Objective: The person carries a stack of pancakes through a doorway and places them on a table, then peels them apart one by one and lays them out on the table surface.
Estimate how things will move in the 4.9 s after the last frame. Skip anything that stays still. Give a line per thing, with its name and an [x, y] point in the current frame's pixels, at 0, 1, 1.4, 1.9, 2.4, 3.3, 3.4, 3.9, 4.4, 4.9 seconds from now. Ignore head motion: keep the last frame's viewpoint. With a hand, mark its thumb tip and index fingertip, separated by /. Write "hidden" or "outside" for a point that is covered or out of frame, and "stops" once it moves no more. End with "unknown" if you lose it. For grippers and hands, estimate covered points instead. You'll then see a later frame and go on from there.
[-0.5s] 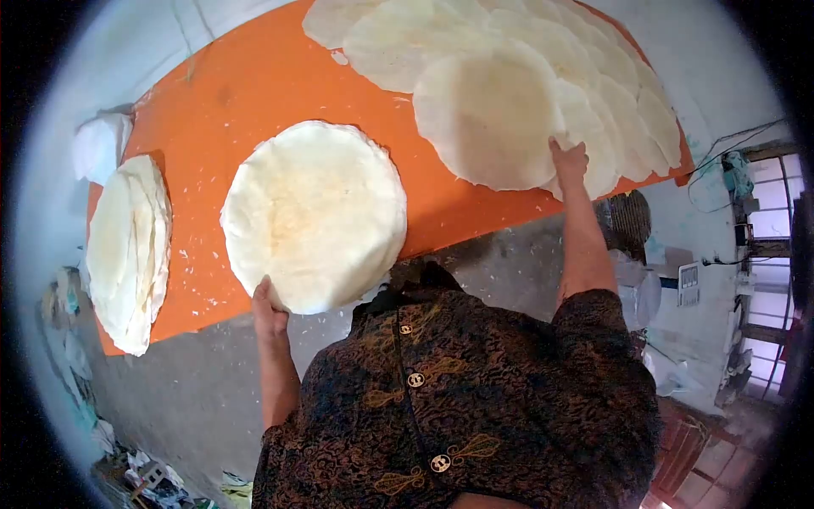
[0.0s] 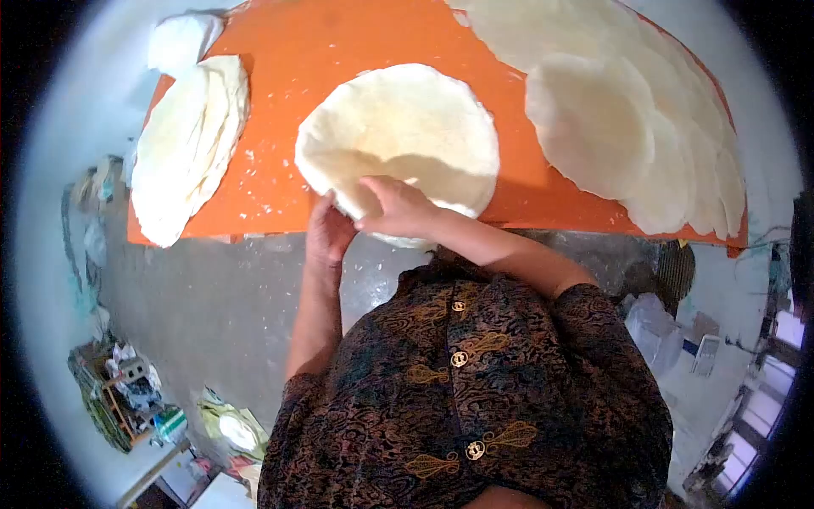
round stack of pancakes: [398, 153] [383, 165] [376, 159] [365, 158] [357, 159] [365, 158] [365, 158] [351, 142] [271, 147] [266, 150]
thin round pancake: [398, 146] [403, 85] [569, 139] [551, 152] stops
thin round pancake: hidden hidden [374, 157] [368, 151] [364, 151] [512, 60] [511, 66] stops
left hand: [327, 190]/[343, 175] [313, 181]/[319, 180] [296, 192]/[314, 185] [298, 204]/[313, 186] [321, 194]/[318, 183] [295, 201]/[301, 200] [294, 201]/[299, 201] [275, 162]/[286, 159] [228, 177]/[244, 171] [234, 180]/[246, 172]
right hand: [361, 223]/[366, 183] [452, 95]/[451, 94] [619, 187]/[624, 190] [337, 221]/[341, 170] [330, 203]/[328, 181] [576, 38]/[582, 40] [569, 44]/[583, 37] [380, 125]/[378, 104] [239, 191]/[241, 157] [251, 181]/[250, 167]

